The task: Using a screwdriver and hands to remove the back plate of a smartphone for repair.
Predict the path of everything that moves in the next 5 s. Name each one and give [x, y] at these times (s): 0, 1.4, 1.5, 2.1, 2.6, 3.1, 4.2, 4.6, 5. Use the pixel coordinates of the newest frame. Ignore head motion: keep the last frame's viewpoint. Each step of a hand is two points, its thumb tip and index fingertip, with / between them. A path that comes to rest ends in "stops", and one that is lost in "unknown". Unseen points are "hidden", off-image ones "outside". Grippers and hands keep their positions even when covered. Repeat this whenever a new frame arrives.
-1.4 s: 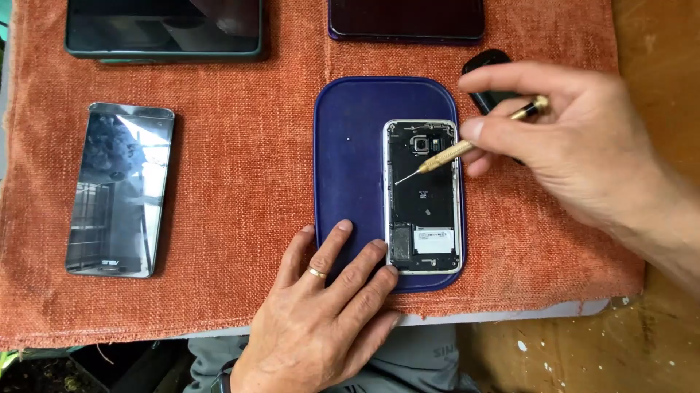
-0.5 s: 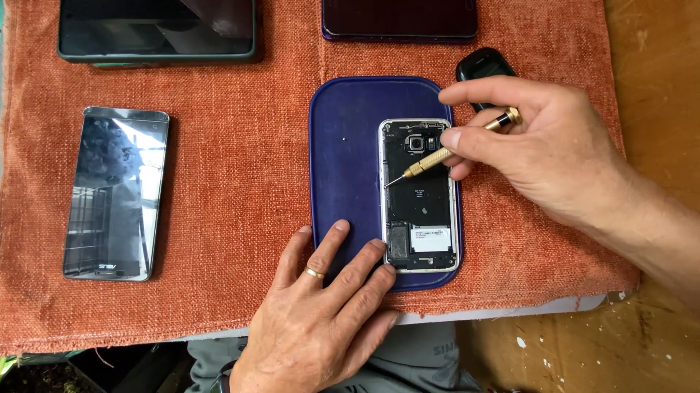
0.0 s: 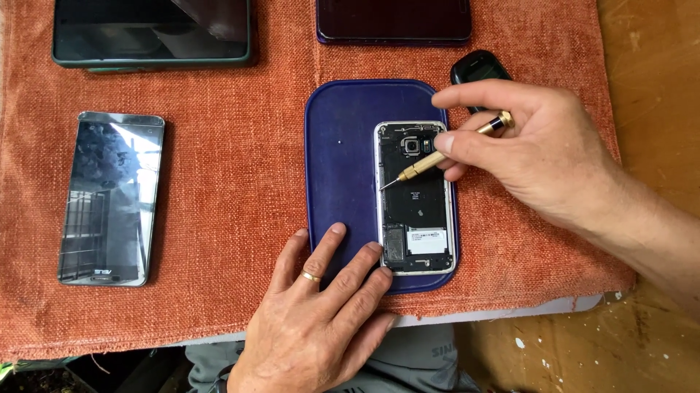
gold precision screwdriver: [444, 153] [445, 151] [445, 151] [445, 152] [429, 170] hidden hidden hidden hidden
right hand: [437, 143]/[428, 103] [442, 146]/[430, 93] [444, 146]/[431, 92] [444, 148]/[431, 91] [425, 161]/[404, 109] [420, 178]/[330, 140] [376, 172]/[327, 153] [363, 171]/[338, 149] [377, 166]/[336, 147]

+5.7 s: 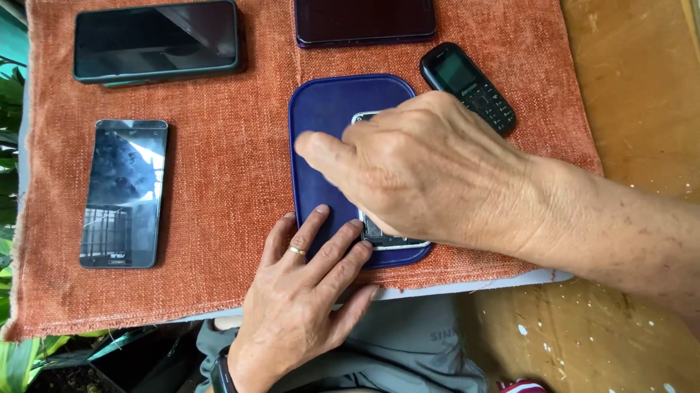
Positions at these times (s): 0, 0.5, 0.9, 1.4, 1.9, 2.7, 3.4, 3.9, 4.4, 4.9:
left hand: [379, 286]/[367, 246] [382, 285]/[367, 246] [386, 297]/[374, 249] [393, 307]/[372, 253] [390, 300]/[371, 253] [384, 293]/[372, 254] stops
right hand: [362, 153]/[339, 161] [365, 165]/[301, 142] [363, 155]/[298, 146] [353, 153]/[311, 135] [368, 151]/[306, 152] [349, 162]/[318, 142] [343, 167]/[325, 141] [360, 150]/[316, 147] [383, 164]/[306, 157] [363, 146]/[328, 156]

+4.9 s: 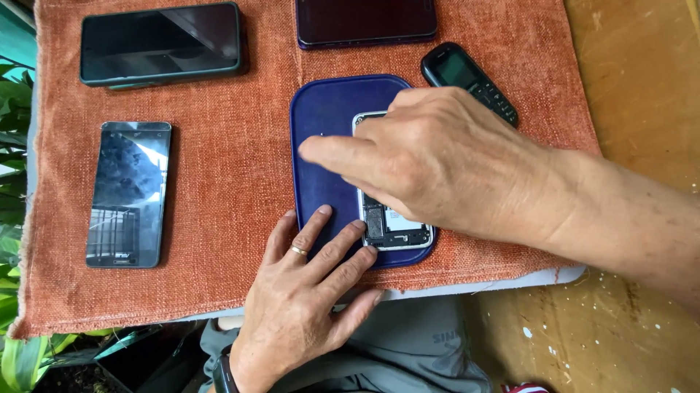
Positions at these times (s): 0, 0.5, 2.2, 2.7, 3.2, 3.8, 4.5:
right hand: [361, 146]/[326, 156] [373, 155]/[297, 148] [380, 143]/[334, 139] [368, 155]/[325, 142] [347, 158]/[308, 148] [345, 161]/[303, 137] [369, 153]/[308, 150]

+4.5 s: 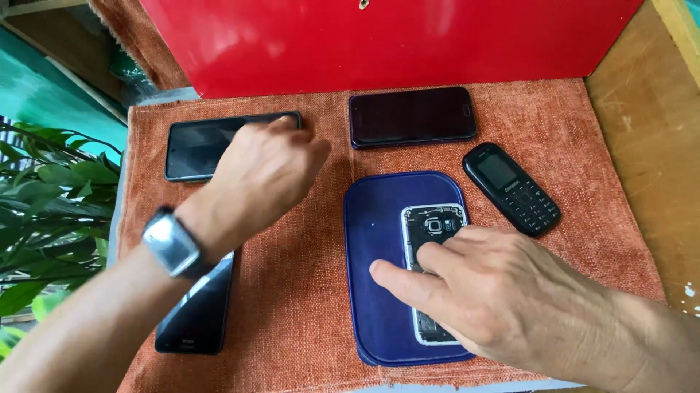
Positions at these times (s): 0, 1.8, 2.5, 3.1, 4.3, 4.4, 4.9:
right hand: [434, 275]/[377, 269] [425, 239]/[394, 227] [415, 259]/[373, 244] [412, 258]/[377, 244] [410, 259]/[379, 252] [405, 259]/[383, 245] [401, 267]/[374, 252]

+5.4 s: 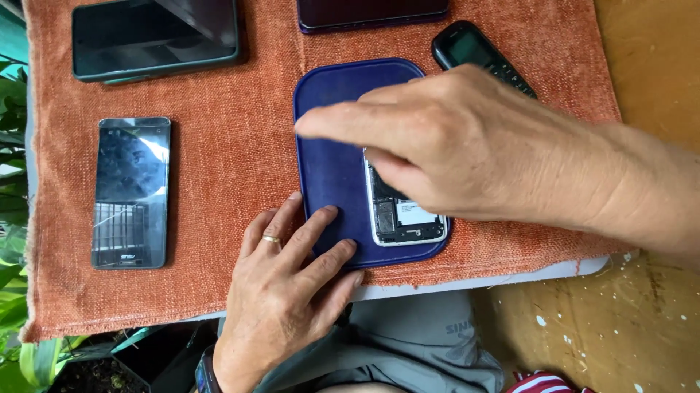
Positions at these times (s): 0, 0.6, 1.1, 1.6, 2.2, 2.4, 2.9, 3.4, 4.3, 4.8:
right hand: [373, 132]/[311, 123] [368, 146]/[316, 123] [365, 146]/[326, 123] [378, 140]/[332, 129] [371, 143]/[375, 142] [385, 158]/[305, 123] [359, 143]/[396, 147] [387, 149]/[313, 132] [370, 148]/[334, 146] [381, 150]/[347, 142]

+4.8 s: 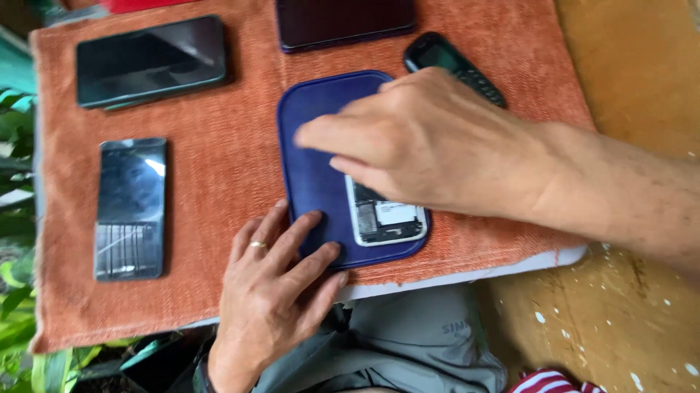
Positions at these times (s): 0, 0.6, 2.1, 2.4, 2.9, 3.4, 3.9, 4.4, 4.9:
left hand: [347, 274]/[336, 248] [346, 272]/[335, 246] [343, 272]/[331, 246] [344, 274]/[333, 248] [345, 275]/[332, 249] [345, 273]/[333, 248] [352, 279]/[339, 248] [351, 289]/[341, 259] [349, 292]/[341, 260]
right hand: [345, 152]/[312, 146] [357, 155]/[312, 162] [343, 154]/[283, 137] [348, 152]/[278, 146] [335, 155]/[303, 146] [342, 151]/[306, 144] [351, 149]/[264, 143] [337, 151]/[298, 145] [335, 143]/[305, 129]

